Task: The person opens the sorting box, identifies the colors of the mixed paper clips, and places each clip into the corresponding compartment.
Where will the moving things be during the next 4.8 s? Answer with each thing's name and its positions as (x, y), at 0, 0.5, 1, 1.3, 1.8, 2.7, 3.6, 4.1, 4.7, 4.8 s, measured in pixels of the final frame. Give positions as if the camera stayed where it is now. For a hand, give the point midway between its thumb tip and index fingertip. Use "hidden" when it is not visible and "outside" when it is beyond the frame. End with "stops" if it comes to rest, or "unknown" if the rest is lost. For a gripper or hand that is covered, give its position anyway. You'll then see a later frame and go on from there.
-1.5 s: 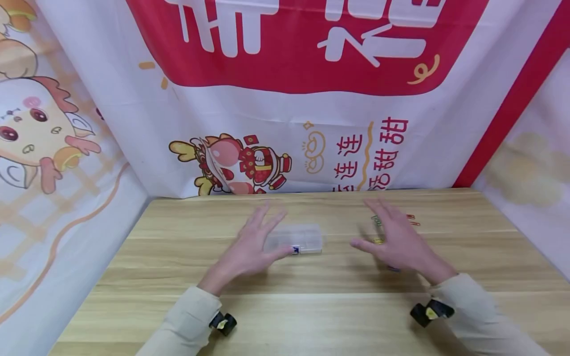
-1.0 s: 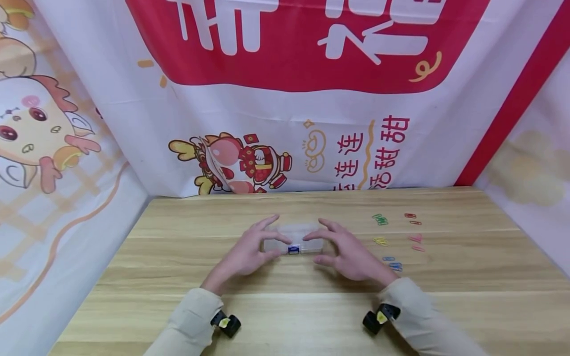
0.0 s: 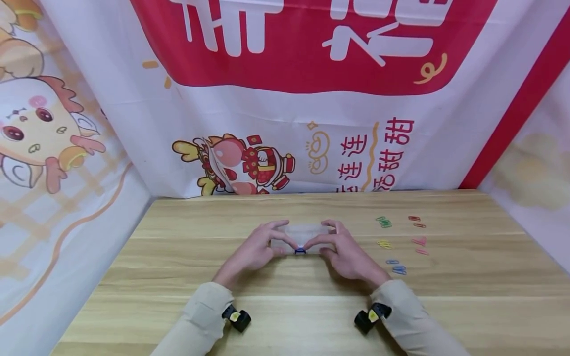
left hand: (287, 249) (287, 249) (284, 248) (281, 235) (274, 238) (278, 227) (279, 234) unknown
right hand: (309, 249) (309, 248) (312, 251) (317, 238) (324, 236) (324, 226) (384, 247) (387, 262) stops

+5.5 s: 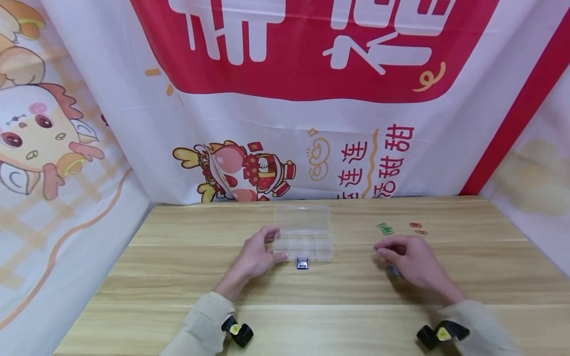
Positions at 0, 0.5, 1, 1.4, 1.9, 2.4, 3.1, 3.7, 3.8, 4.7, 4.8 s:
blue paper clip: (377, 251) (342, 240) (322, 237) (320, 237) (323, 244) stops
blue paper clip: (403, 275) (403, 275) (403, 275) (403, 275) (403, 275) hidden hidden (400, 271) (400, 270) (388, 253) (384, 250)
right hand: (371, 248) (341, 239) (320, 236) (319, 236) (323, 237) (359, 244) (388, 267) (390, 270) (390, 270) (383, 252) (380, 250)

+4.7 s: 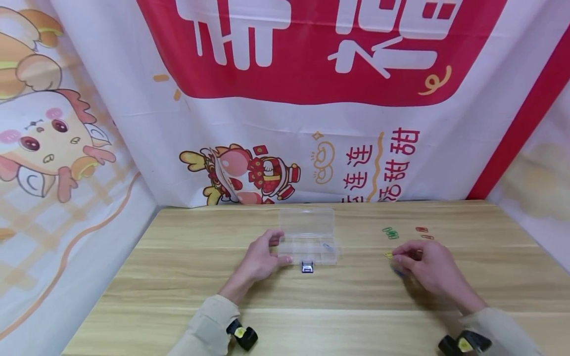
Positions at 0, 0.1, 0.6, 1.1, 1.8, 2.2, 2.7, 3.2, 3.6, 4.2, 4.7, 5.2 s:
blue paper clip: (393, 257) (389, 254) (367, 242) (347, 235) (327, 238) (326, 242) (326, 247) stops
right hand: (388, 256) (385, 253) (366, 242) (345, 234) (325, 237) (325, 239) (330, 237) (362, 240) (387, 246) (395, 267) (396, 272) (393, 267)

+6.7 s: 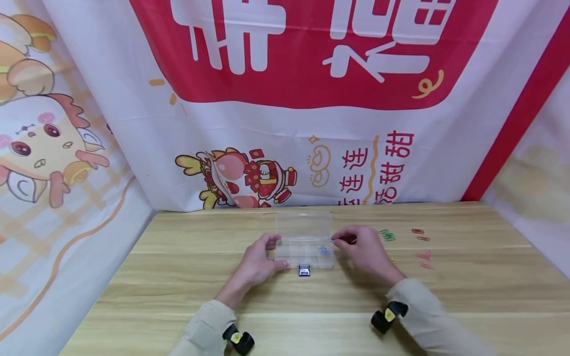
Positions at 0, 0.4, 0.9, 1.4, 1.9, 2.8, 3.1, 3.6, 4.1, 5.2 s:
right hand: (329, 240) (321, 243) (322, 242) (344, 238) (378, 242) (386, 254) (386, 256) (385, 258) (385, 254) (381, 253)

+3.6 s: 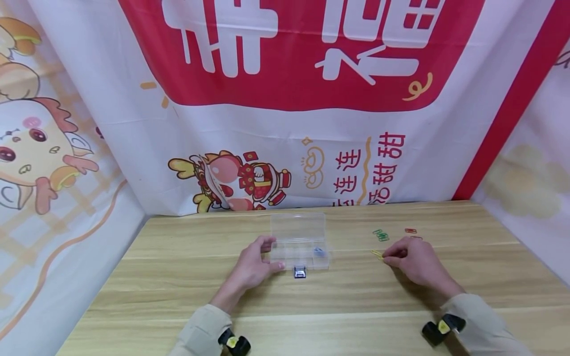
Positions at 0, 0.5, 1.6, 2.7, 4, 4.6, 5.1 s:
right hand: (379, 257) (379, 254) (375, 253) (319, 248) (367, 251) (381, 262) (383, 264)

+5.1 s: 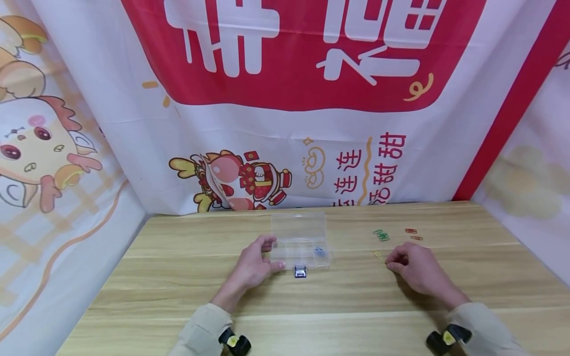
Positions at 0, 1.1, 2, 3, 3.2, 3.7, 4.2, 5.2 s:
yellow paper clip: (387, 265) (387, 266) (339, 252) (320, 257) stops
yellow paper clip: (377, 255) (377, 255) (377, 255) (377, 255) (377, 255) (377, 255) (377, 255) (366, 249)
right hand: (383, 264) (382, 263) (336, 248) (319, 253) (331, 248) (373, 242) (371, 254) (361, 249)

